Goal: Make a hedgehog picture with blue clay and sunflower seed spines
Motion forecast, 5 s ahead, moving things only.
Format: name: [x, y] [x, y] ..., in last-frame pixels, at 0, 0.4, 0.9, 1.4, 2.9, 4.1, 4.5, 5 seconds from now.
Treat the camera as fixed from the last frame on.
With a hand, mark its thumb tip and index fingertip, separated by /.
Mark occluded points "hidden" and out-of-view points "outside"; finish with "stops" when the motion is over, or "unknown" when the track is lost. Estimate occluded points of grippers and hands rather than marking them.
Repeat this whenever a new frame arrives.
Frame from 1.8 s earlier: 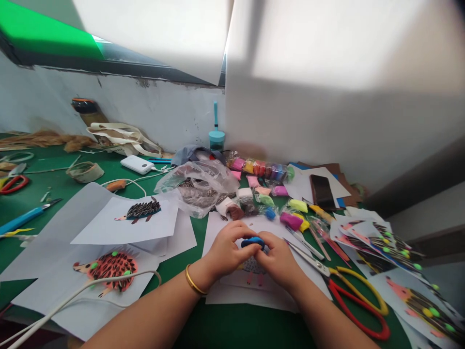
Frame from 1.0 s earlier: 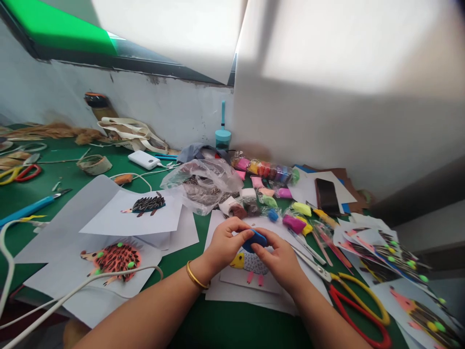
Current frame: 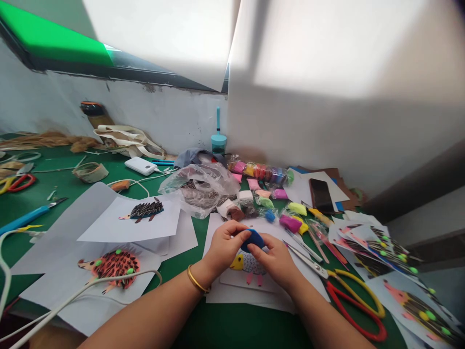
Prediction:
right hand: [249, 244]/[245, 243] [251, 245]/[247, 244] [252, 244]/[249, 246] [255, 243]/[254, 249] [254, 240]/[250, 241] [252, 243]/[253, 250] [251, 246]/[252, 252] [252, 242]/[253, 248]

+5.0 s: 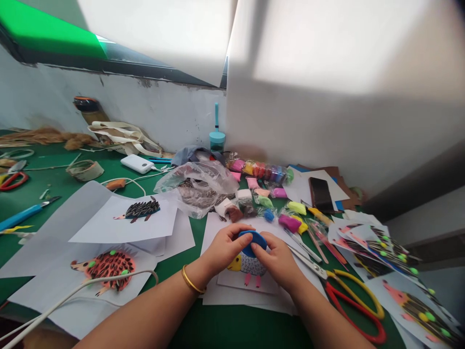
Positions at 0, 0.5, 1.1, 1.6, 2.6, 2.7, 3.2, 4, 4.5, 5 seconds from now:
blue clay disc: [251, 241] [252, 238] [254, 232] [251, 239] [247, 249] [248, 256] [244, 243] [240, 235] [246, 246] [244, 235]
left hand: [254, 236]/[254, 232] [253, 235]/[251, 231] [254, 236]/[249, 227] [257, 240]/[251, 235] [259, 244]/[256, 243] [260, 247]/[258, 244] [254, 236]/[250, 234] [250, 232]/[240, 225] [256, 242]/[251, 238] [251, 233]/[243, 229]
right hand: [251, 243]/[251, 249] [255, 236]/[252, 239] [257, 234]/[253, 233] [259, 235]/[252, 228] [261, 248]/[243, 233] [260, 249]/[242, 236] [260, 247]/[246, 225] [255, 242]/[253, 221] [256, 240]/[248, 230] [265, 234]/[257, 220]

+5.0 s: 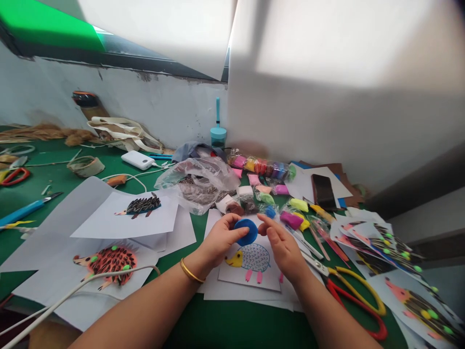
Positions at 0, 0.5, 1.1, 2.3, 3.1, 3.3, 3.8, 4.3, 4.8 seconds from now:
blue clay disc: [245, 232] [250, 236] [252, 236] [253, 244] [250, 241] [251, 242] [251, 243] [252, 247] [253, 240]
left hand: [253, 229]/[244, 225] [253, 231]/[250, 230] [253, 233]/[251, 230] [253, 234]/[256, 232] [252, 230]/[252, 234] [253, 230]/[253, 224] [250, 228]/[250, 221] [252, 233]/[254, 231] [249, 230]/[252, 226]
right hand: [266, 231]/[258, 216] [255, 236]/[256, 218] [253, 237]/[251, 232] [253, 236]/[251, 238] [252, 237]/[250, 238] [252, 237]/[250, 240] [252, 239]/[249, 240] [253, 239]/[249, 239] [253, 238]/[251, 236]

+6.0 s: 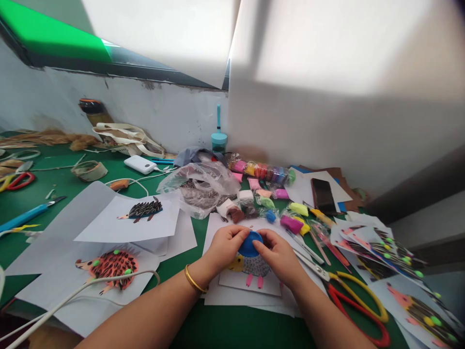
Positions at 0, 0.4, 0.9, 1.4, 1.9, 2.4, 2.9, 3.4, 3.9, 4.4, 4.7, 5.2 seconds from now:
left hand: [248, 231]/[252, 233] [249, 233]/[252, 235] [253, 239]/[250, 232] [251, 233]/[254, 232] [252, 236]/[252, 236] [252, 233]/[252, 235] [254, 237]/[255, 233] [256, 247]/[251, 226] [254, 237]/[251, 238] [254, 238]/[251, 228] [253, 234]/[251, 236] [253, 233]/[251, 237]
right hand: [254, 241]/[252, 238] [253, 242]/[251, 243] [252, 241]/[250, 237] [254, 243]/[251, 242] [253, 242]/[251, 241] [254, 241]/[251, 241] [254, 242]/[254, 243] [256, 238]/[254, 237] [258, 236]/[256, 239] [260, 236]/[253, 224] [258, 240]/[250, 226] [260, 239]/[250, 226]

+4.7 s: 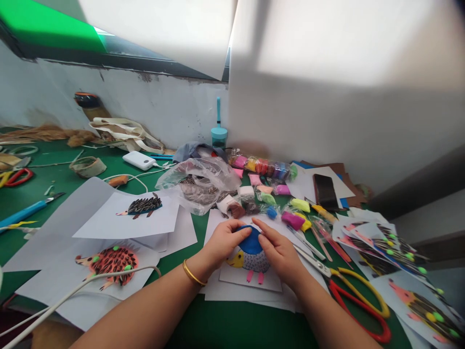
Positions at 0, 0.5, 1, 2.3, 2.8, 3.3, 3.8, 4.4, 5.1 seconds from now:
blue clay disc: [251, 240] [251, 242] [254, 232] [261, 229] [253, 237] [251, 242] [249, 245] [251, 240] [252, 239]
left hand: [253, 230]/[251, 233] [254, 229]/[252, 233] [256, 235]/[253, 224] [252, 225]/[250, 219] [253, 229]/[253, 220] [254, 229]/[252, 230] [253, 227]/[254, 235] [253, 225]/[253, 227] [250, 227]/[253, 219]
right hand: [259, 236]/[250, 222] [261, 235]/[251, 223] [257, 237]/[255, 218] [262, 233]/[260, 216] [260, 235]/[254, 222] [259, 237]/[255, 221] [256, 240]/[254, 229] [256, 236]/[255, 234] [256, 236]/[253, 235]

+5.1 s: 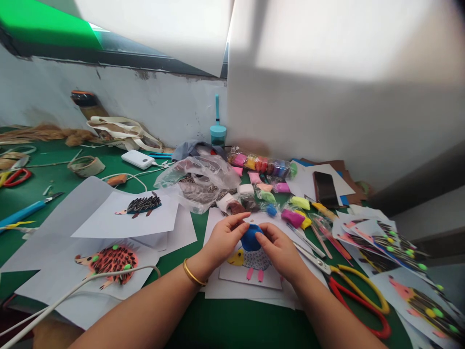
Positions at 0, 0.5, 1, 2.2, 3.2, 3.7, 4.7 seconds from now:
blue clay disc: [251, 238] [252, 242] [254, 240] [249, 242] [264, 232] [258, 243] [255, 250]
left hand: [250, 225]/[253, 217] [251, 227]/[255, 228] [253, 229]/[255, 227] [252, 226]/[253, 233] [242, 242]/[248, 234] [240, 240]/[244, 237] [236, 237]/[243, 232]
right hand: [256, 234]/[253, 233] [254, 237]/[252, 234] [255, 236]/[254, 236] [260, 232]/[252, 227] [266, 226]/[264, 220] [260, 237]/[257, 230] [259, 245]/[251, 236]

